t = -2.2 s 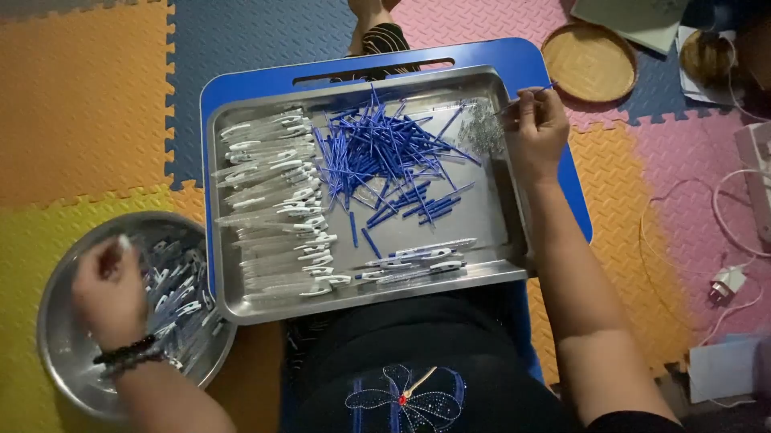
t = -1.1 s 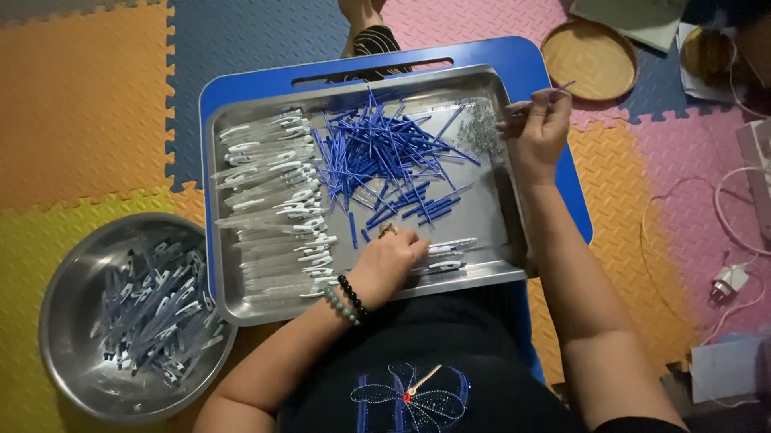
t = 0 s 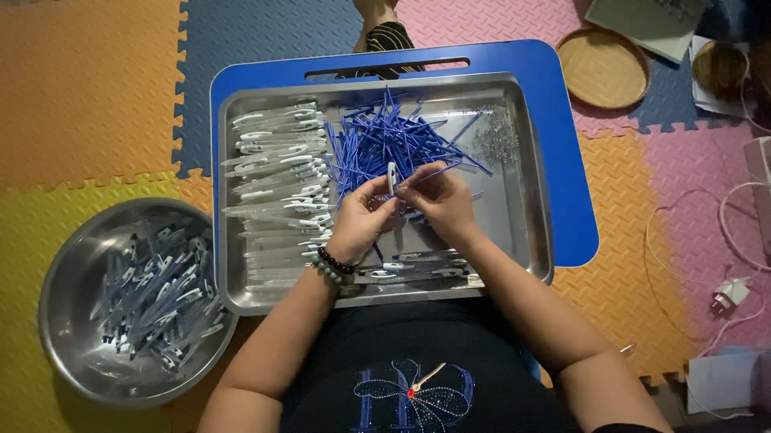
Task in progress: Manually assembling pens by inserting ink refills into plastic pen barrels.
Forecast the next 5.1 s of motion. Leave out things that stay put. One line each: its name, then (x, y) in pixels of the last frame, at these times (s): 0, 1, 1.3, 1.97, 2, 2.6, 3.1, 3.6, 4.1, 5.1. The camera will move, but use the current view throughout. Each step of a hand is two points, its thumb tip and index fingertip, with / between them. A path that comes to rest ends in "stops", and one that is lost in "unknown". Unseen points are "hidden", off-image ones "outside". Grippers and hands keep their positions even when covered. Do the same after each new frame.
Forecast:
clear pen barrel with white clip: (394, 195) (393, 198) (394, 198) (395, 197) (394, 197) (406, 214) (408, 213) (409, 218) (408, 220) (410, 224)
blue ink refill: (431, 174) (423, 196) (435, 184) (419, 206) (420, 202) hidden hidden hidden hidden hidden
left hand: (396, 200)/(391, 176) (403, 198)/(392, 177) (402, 198)/(392, 176) (401, 195)/(394, 177) (401, 196)/(394, 177) (413, 211)/(412, 187) (409, 215)/(412, 193) (410, 220)/(412, 199) (408, 222)/(411, 200) (415, 226)/(416, 204)
right hand: (401, 193)/(412, 180) (399, 191)/(403, 191) (399, 191)/(412, 184) (399, 190)/(396, 190) (400, 189)/(395, 186) (411, 174)/(412, 176) (418, 165)/(416, 171) (418, 168)/(425, 178) (424, 164)/(424, 170) (415, 173)/(435, 181)

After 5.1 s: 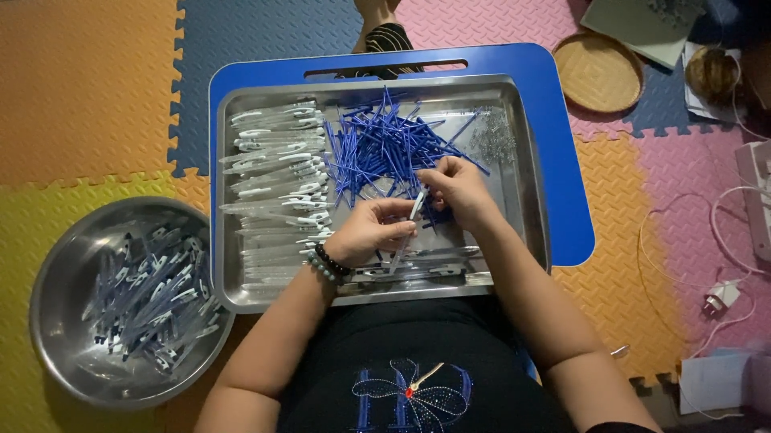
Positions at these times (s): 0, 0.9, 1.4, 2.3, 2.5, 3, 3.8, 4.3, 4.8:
clear pen barrel with white clip: (410, 225) (399, 231) (391, 227) (150, 295) hidden hidden hidden hidden hidden
clear pen barrel with white clip: hidden hidden hidden (398, 264) (398, 264) (398, 264) (406, 200) (393, 207) (388, 210)
blue ink refill: hidden hidden hidden (530, 129) (530, 129) (540, 126) (450, 152) (414, 183) (422, 179)
left hand: (414, 227)/(416, 205) (401, 223)/(406, 185) (399, 210)/(404, 186) (145, 308)/(147, 306) (150, 273)/(141, 263) (392, 255)/(397, 248) (388, 180)/(397, 175) (387, 189)/(380, 169) (381, 182)/(382, 172)
right hand: (415, 174)/(435, 182) (438, 154)/(446, 153) (429, 164)/(425, 172) (525, 133)/(528, 133) (526, 134)/(528, 135) (535, 126)/(529, 132) (432, 169)/(435, 157) (405, 188)/(409, 183) (396, 199)/(404, 189)

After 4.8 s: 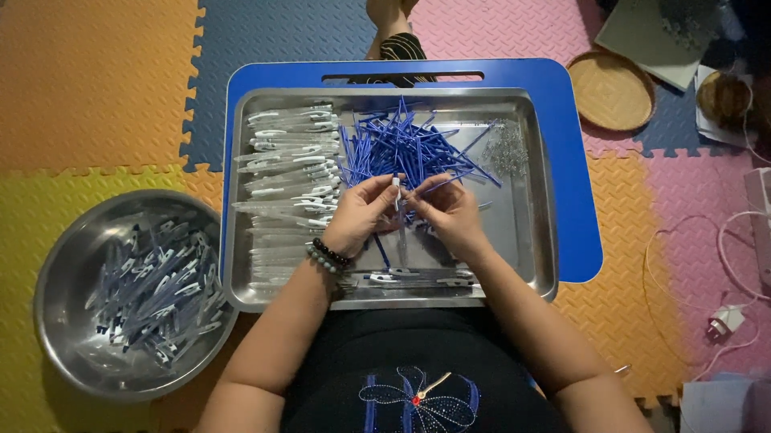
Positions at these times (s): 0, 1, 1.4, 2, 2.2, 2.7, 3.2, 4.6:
clear pen barrel with white clip: (400, 214) (398, 210) (404, 216) (408, 244) (406, 246) (391, 220) (372, 221) (147, 303)
blue ink refill: (437, 185) (421, 216) hidden hidden hidden hidden hidden hidden
left hand: (395, 186)/(396, 176) (396, 185)/(394, 178) (406, 189)/(407, 186) (419, 220)/(425, 212) (418, 219)/(424, 199) (402, 192)/(408, 191) (398, 192)/(405, 193) (146, 304)/(151, 295)
right hand: (410, 204)/(419, 194) (401, 205)/(397, 205) (423, 187)/(424, 166) (450, 162)/(439, 161) (476, 150)/(467, 150) (422, 190)/(410, 196) (451, 167)/(439, 177) (539, 141)/(537, 134)

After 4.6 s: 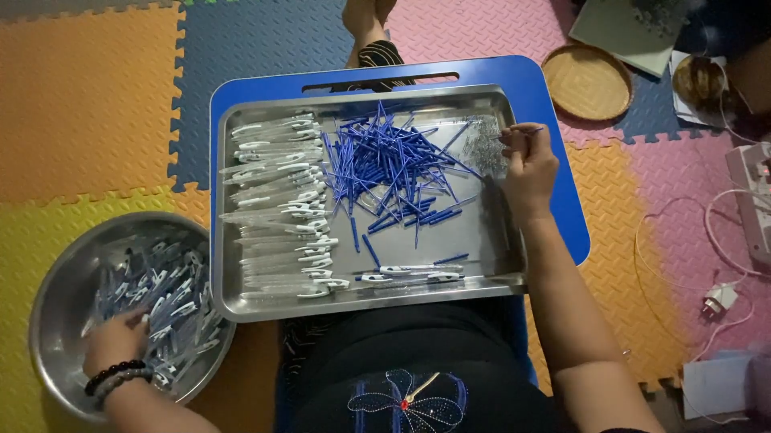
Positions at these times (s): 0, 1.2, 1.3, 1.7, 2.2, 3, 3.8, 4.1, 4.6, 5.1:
clear pen barrel with white clip: (393, 278) (393, 281) (393, 282) (400, 214) (395, 219) stops
blue ink refill: (520, 130) (528, 137) (528, 138) (466, 162) (424, 186) (420, 197) (429, 193) (428, 195) (423, 207) (414, 214)
left hand: (141, 323)/(145, 314) (388, 278)/(387, 273) (391, 280)/(386, 271) (397, 202)/(396, 193) (387, 189)/(394, 188) stops
right hand: (516, 137)/(513, 130) (528, 134)/(520, 138) (533, 133)/(524, 138) (442, 175)/(447, 166) (404, 200)/(409, 191) (396, 213)/(402, 202) (400, 213)/(405, 199) (399, 215)/(405, 200) (390, 212)/(397, 206) (393, 210)/(397, 204)

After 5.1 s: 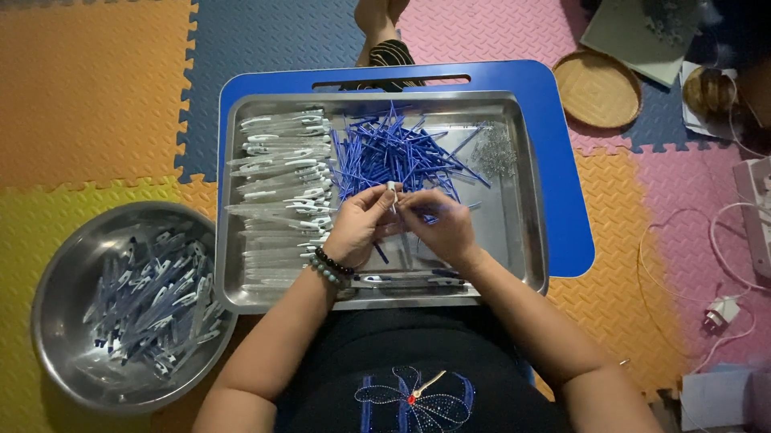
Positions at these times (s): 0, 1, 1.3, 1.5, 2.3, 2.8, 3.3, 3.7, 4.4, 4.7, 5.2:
clear pen barrel with white clip: (399, 219) (395, 219) (398, 226) (401, 236) (398, 248) (399, 249) (359, 214) (153, 268) hidden hidden hidden
clear pen barrel with white clip: hidden hidden hidden hidden hidden hidden (396, 285) (396, 285) (396, 285) (397, 285) (396, 269)
left hand: (392, 190)/(398, 187) (390, 188)/(395, 186) (395, 195)/(400, 193) (410, 205)/(410, 201) (406, 213)/(412, 198) (406, 212)/(405, 206) (366, 196)/(366, 182) (162, 251)/(154, 240) (384, 265)/(386, 265) (438, 291)/(438, 285) (421, 268)/(429, 263)
right hand: (400, 210)/(405, 204) (404, 205)/(409, 194) (422, 189)/(433, 154) (409, 193)/(413, 196) (469, 150)/(464, 151) (426, 178)/(423, 185) (453, 170)/(453, 168) (520, 155)/(527, 156) (532, 155)/(526, 157) (529, 155)/(522, 158) (530, 150)/(526, 152)

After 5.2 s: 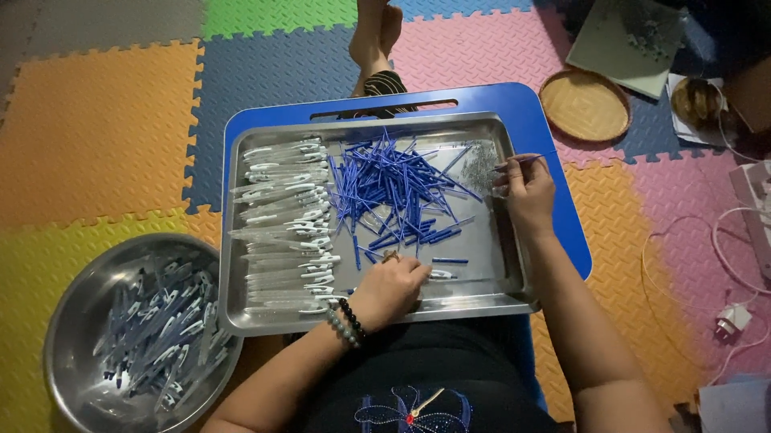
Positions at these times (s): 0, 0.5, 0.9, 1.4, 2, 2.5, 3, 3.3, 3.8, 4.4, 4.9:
clear pen barrel with white clip: (392, 279) (397, 200) (388, 205) (391, 209) (392, 206) (392, 208) (392, 208) (393, 208) (407, 224) (395, 221) (395, 218)
blue ink refill: (518, 161) (498, 143) (432, 196) (432, 201) (431, 200) (425, 207) (425, 210) (428, 205) (444, 195) (433, 191) (430, 197)
left hand: (416, 277)/(424, 272) (399, 202)/(401, 184) (388, 210)/(386, 189) (393, 213)/(391, 191) (395, 214)/(391, 190) (395, 216)/(388, 191) (393, 215)/(386, 190) (394, 215)/(388, 191) (406, 235)/(409, 210) (400, 223)/(399, 194) (397, 217)/(389, 187)
right hand: (515, 159)/(512, 162) (474, 149)/(483, 143) (403, 202)/(406, 197) (399, 205)/(406, 196) (397, 206)/(404, 197) (396, 208)/(400, 206) (397, 205)/(402, 203) (401, 203)/(402, 194) (415, 190)/(418, 198) (418, 193)/(420, 174) (396, 213)/(401, 202)

